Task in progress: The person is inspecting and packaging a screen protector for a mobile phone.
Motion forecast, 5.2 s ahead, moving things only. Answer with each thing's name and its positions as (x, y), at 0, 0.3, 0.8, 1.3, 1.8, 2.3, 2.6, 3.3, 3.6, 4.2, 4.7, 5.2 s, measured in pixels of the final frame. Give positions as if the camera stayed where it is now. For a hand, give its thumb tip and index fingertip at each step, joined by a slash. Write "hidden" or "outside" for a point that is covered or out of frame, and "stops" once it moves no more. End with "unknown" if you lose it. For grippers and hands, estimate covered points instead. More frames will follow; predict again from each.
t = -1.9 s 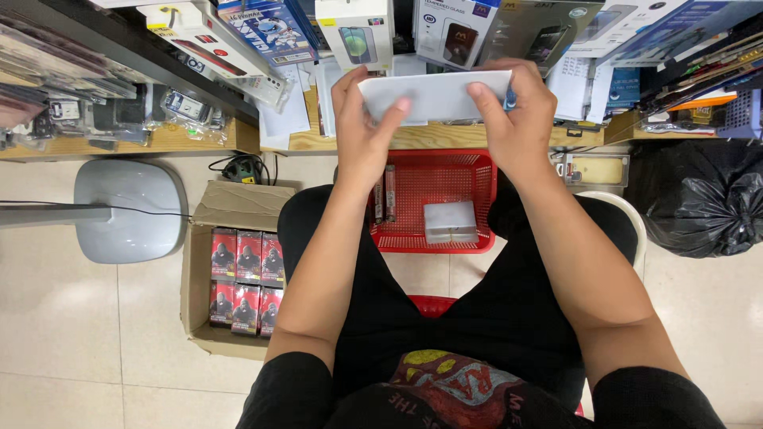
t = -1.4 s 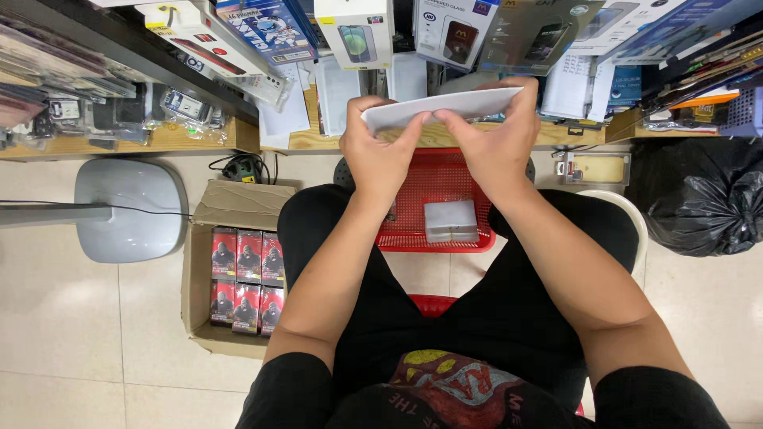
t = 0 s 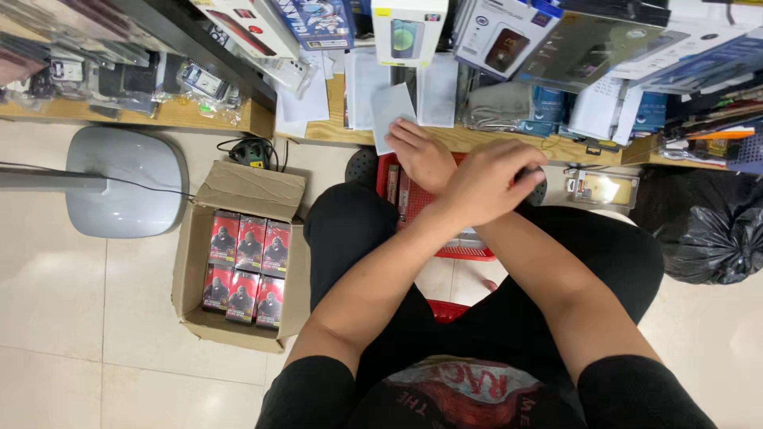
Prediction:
white paper sleeve: (395, 117) (372, 93) stops
white paper sleeve: (438, 91) (438, 91) (438, 91) (438, 91) (436, 90) (439, 93) (439, 95) (428, 98) (433, 96) (499, 105) (502, 112) (486, 114)
left hand: (542, 172)/(546, 160) (530, 163)/(532, 149) (540, 168)/(540, 155) (547, 177)/(544, 166) (548, 179)/(546, 170) (547, 186)/(550, 174) (524, 186)/(510, 172) (525, 188)/(506, 171) (539, 184)/(518, 170) (567, 215)/(584, 188) (474, 104)/(498, 78) (439, 80)/(526, 90)
right hand: (396, 141)/(388, 135) (374, 127)/(370, 116) (371, 129)/(370, 118) (396, 102)/(426, 78) (421, 107)/(454, 80) (444, 103)/(458, 96) (456, 103)/(461, 103) (414, 116)/(440, 105) (428, 103)/(439, 104) (498, 118)/(500, 115) (493, 146)/(485, 136) (474, 164)/(467, 176)

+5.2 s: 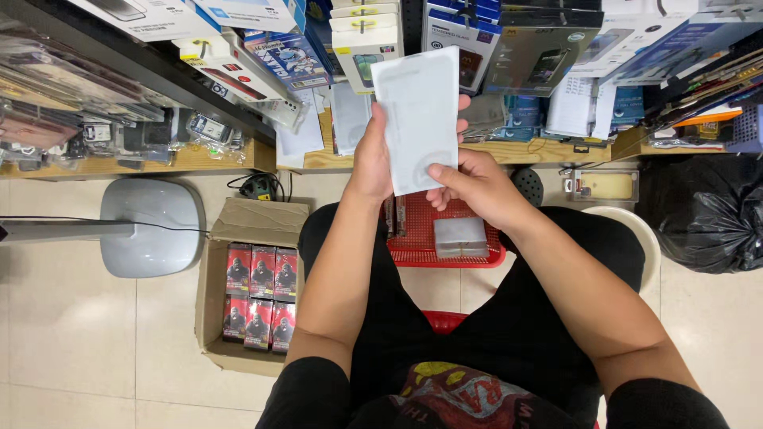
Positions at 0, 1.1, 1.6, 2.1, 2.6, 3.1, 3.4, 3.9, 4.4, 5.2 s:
white paper sleeve: (418, 120) (482, 186) (507, 208) (501, 220) (457, 242) (445, 238) (439, 234) (435, 229) (416, 215) (405, 212)
black screen protector with eagle logo: hidden (509, 119) (555, 127) (626, 105) (499, 162) (478, 172) (467, 170) (458, 161) (426, 138) (421, 134)
left hand: (373, 97)/(453, 96) (441, 152)/(513, 176) (468, 176)/(538, 207) (490, 196)/(532, 215) (450, 157)/(522, 179) (440, 159)/(502, 164) (431, 158)/(496, 154) (424, 150)/(478, 146) (390, 131)/(430, 120) (386, 125)/(422, 116)
right hand: (431, 168)/(429, 180) (555, 127)/(500, 78) (624, 116)/(564, 63) (721, 52)/(687, 24) (565, 104)/(517, 79) (534, 121)/(502, 99) (541, 117)/(507, 84) (497, 162)/(496, 94) (440, 200)/(417, 143) (423, 218)/(397, 168)

